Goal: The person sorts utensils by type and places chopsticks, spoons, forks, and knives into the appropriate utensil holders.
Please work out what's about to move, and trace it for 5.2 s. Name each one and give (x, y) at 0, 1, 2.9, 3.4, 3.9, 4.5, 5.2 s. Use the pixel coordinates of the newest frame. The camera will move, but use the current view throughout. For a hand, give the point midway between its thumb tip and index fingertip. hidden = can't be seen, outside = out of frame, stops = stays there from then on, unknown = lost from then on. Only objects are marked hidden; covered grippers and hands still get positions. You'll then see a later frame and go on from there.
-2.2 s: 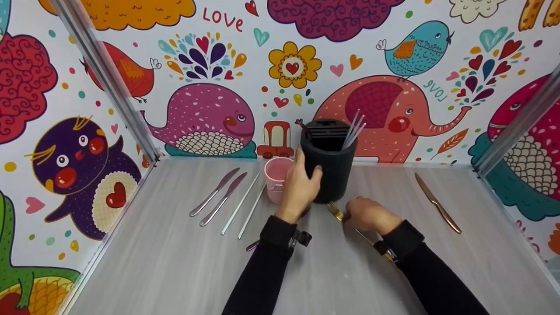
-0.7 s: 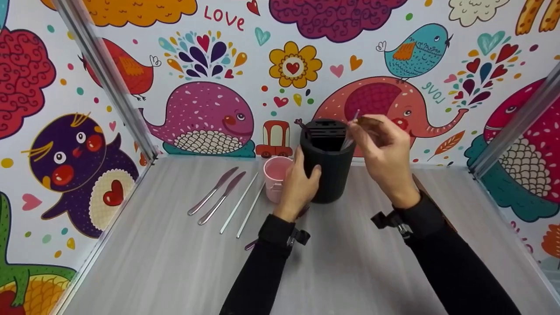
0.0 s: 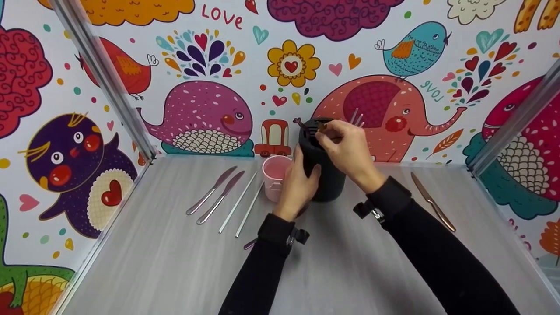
gold table knife: (433, 202) (433, 202) (429, 198) (415, 195) (361, 207) (344, 193) (322, 169)
left hand: (308, 158) (308, 157) (307, 158) (307, 159) (301, 156) (273, 154) (273, 169)
right hand: (318, 137) (311, 151) (427, 207) (416, 208) (365, 215) (341, 205) (313, 178)

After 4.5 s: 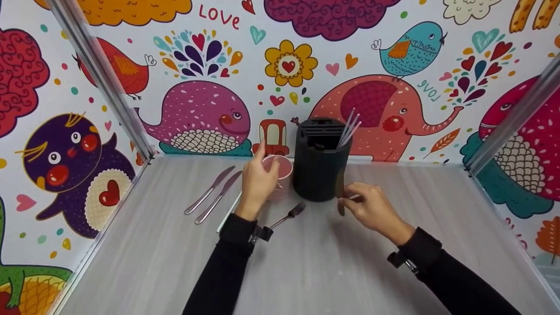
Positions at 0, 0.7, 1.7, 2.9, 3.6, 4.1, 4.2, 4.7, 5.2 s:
gold table knife: (340, 192) (317, 169) (289, 165) (280, 178) hidden hidden hidden hidden hidden
purple metal fork: (281, 220) (281, 220) (281, 220) (281, 220) (281, 220) (281, 220) (281, 220) (290, 215) (294, 216)
left hand: (270, 153) (271, 169) (275, 173) (275, 172) (266, 177) (262, 202) (266, 207) (282, 224) (283, 223)
right hand: (338, 204) (310, 178) (287, 169) (297, 179) (352, 159) (339, 158) stops

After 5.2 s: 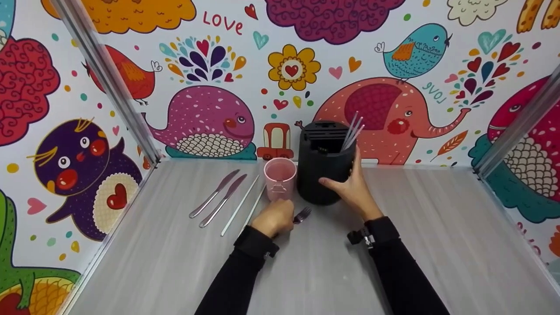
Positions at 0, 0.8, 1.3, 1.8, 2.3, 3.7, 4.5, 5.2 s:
purple metal fork: (295, 220) (320, 212) (293, 170) (293, 157) (305, 156) (312, 152) hidden hidden
left hand: (287, 227) (325, 209) (309, 168) (303, 156) (315, 155) (317, 153) (274, 163) (257, 206)

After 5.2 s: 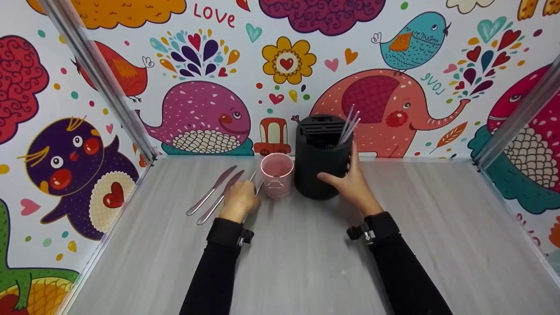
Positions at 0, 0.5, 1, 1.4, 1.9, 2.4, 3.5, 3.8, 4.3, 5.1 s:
pale green chopstick: (255, 194) (257, 187) (252, 172) (244, 145) (277, 139) (330, 131) (348, 130) (347, 130) (344, 123) (341, 133)
left hand: (254, 202) (252, 203) (251, 178) (246, 151) (281, 143) (334, 135) (347, 138) (347, 134) (345, 129) (341, 133)

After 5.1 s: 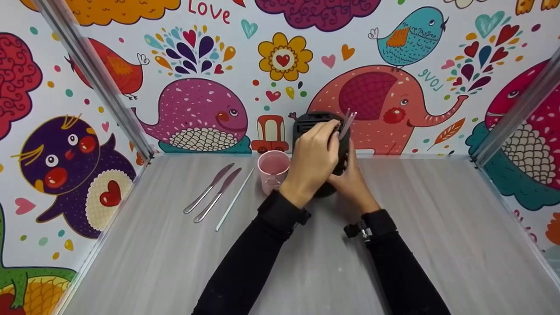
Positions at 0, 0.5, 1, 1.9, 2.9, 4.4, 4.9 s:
pale green chopstick: (235, 199) (235, 199) (238, 190) (243, 179) (238, 139) (353, 149) (350, 141)
left hand: (337, 130) (304, 151) (251, 166) (239, 196) (242, 145) (352, 149) (350, 144)

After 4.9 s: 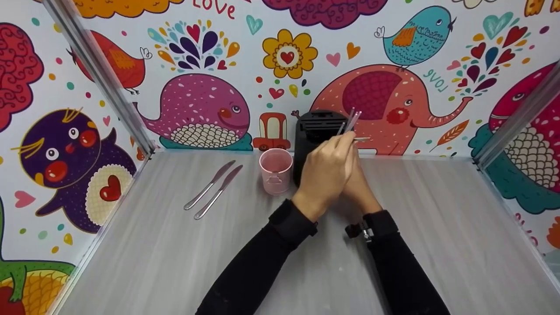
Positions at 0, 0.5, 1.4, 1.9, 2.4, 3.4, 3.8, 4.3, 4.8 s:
pale green chopstick: (353, 140) (352, 138) (344, 130) (339, 132) stops
silver table knife: (219, 192) (219, 192) (219, 192) (219, 192) (219, 192) (219, 192) (226, 183) (227, 184) (234, 185)
left hand: (354, 144) (350, 142) (344, 145) (338, 156) (313, 161) (228, 187) (220, 193) (220, 195) (232, 193)

